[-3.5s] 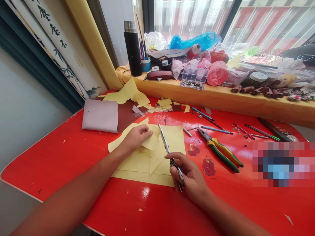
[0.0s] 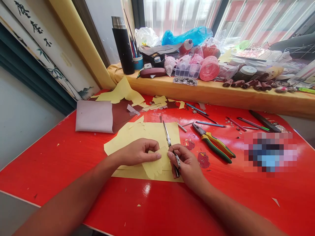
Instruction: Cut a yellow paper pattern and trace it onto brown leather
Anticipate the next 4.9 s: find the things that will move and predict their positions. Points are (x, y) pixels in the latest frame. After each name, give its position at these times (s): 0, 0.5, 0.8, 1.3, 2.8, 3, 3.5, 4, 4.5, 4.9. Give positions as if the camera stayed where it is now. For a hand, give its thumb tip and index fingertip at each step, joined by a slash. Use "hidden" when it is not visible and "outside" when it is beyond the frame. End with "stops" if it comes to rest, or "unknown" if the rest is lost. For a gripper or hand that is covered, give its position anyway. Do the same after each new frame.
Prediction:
metal scissors: (170, 146) (170, 146) (169, 146) (169, 145) (163, 150) (163, 150) (163, 150) (163, 150) (165, 149) (171, 144)
small yellow paper pattern: (155, 164) (158, 143) (156, 142) (159, 146) (142, 122) (142, 122) (143, 123) (143, 123) (142, 122) (153, 131)
left hand: (163, 156)/(153, 157) (159, 144)/(156, 142) (158, 141)/(154, 141) (159, 140)/(153, 142) (143, 120)/(138, 122) (143, 120)/(139, 122) (143, 120)/(139, 123) (144, 120)/(139, 123) (142, 120)/(138, 123) (153, 128)/(150, 129)
right hand: (166, 152)/(168, 155) (165, 153)/(169, 157) (166, 152)/(166, 154) (165, 152)/(168, 155) (166, 161)/(160, 156) (165, 161)/(160, 156) (166, 160)/(160, 156) (165, 159)/(161, 156) (166, 157)/(163, 155) (169, 150)/(166, 148)

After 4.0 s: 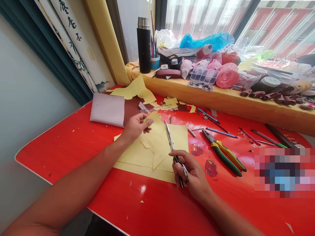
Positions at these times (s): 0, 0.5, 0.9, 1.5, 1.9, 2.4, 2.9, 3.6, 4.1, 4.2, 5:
metal scissors: (173, 151) (175, 150) (181, 147) (186, 147) (187, 146) (186, 146) (185, 146) (185, 145) stops
small yellow paper pattern: (155, 122) (153, 121) (164, 131) (174, 146) (174, 150) (176, 153) (175, 154) (175, 154) (174, 154) (174, 154) (169, 137)
left hand: (156, 119)/(151, 121) (155, 118)/(149, 121) (165, 128)/(161, 129) (173, 146)/(169, 146) (175, 153)/(172, 153) (179, 160)/(177, 157) (178, 159)/(176, 157) (178, 158)/(175, 158) (178, 153)/(174, 155) (177, 150)/(171, 153) (167, 134)/(166, 139)
right hand: (176, 160)/(169, 157) (176, 159)/(171, 156) (179, 152)/(175, 150) (181, 150)/(182, 154) (184, 148)/(182, 152) (183, 149)/(182, 153) (181, 149)/(181, 154) (180, 150)/(181, 153) (180, 149)/(181, 154) (180, 149)/(181, 154) (181, 148)/(180, 151)

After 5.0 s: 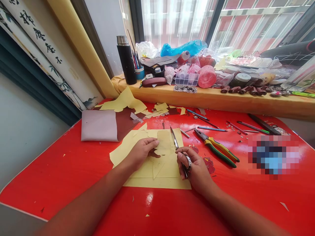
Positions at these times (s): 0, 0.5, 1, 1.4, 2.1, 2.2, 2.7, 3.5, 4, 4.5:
metal scissors: (178, 149) (178, 149) (177, 150) (174, 151) (178, 147) (177, 146) (185, 145) (193, 145) stops
small yellow paper pattern: (164, 143) (164, 143) (162, 143) (155, 136) (153, 135) (153, 135) (157, 139) (158, 141) (167, 151) (169, 153)
left hand: (162, 141)/(162, 145) (161, 141)/(160, 145) (162, 141)/(160, 144) (156, 135)/(155, 138) (154, 134)/(152, 137) (154, 134)/(152, 137) (157, 138)/(155, 140) (158, 140)/(156, 141) (165, 149)/(163, 152) (167, 149)/(164, 153)
right hand: (177, 153)/(177, 155) (177, 152)/(177, 154) (176, 152)/(175, 154) (172, 156)/(172, 157) (176, 161)/(174, 150) (179, 163)/(176, 150) (191, 161)/(185, 148) (198, 158)/(192, 155) (170, 156)/(170, 156) (176, 152)/(176, 155)

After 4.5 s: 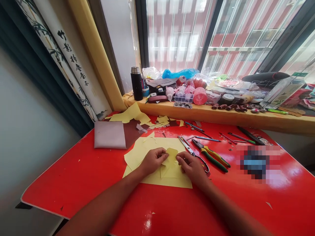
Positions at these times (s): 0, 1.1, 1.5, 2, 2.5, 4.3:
small yellow paper pattern: (171, 157) (171, 160) (170, 160) (176, 156) (179, 151) (176, 155)
clear plastic ruler: hidden (158, 125) (160, 123) (189, 134) (184, 134) (184, 134)
left hand: (169, 154)/(166, 158) (152, 129)/(150, 128) (155, 123)/(154, 121) (181, 133)/(182, 128) (166, 165)/(165, 158) (83, 131)/(76, 126)
right hand: (176, 156)/(176, 160) (176, 160)/(179, 167) (174, 160)/(175, 165) (180, 155)/(184, 163) (184, 150)/(187, 159) (179, 154)/(184, 163)

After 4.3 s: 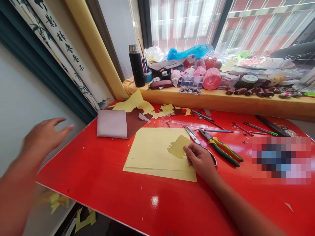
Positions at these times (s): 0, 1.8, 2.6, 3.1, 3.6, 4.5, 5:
small yellow paper pattern: (179, 147) (176, 152) (174, 151) (173, 152) (174, 152) (176, 150) (178, 148)
brown leather sheet with grey backing: (120, 123) (120, 123) (120, 123) (120, 123) (122, 119) (119, 133) (115, 151)
small grey leather scrap: (144, 118) (144, 118) (159, 113) (171, 109) (170, 111) hidden hidden
right hand: (183, 146)/(188, 156) (179, 151)/(185, 160) (179, 151)/(184, 159) (179, 151)/(183, 159) (178, 152)/(186, 160) (180, 150)/(186, 160) (183, 148)/(189, 158)

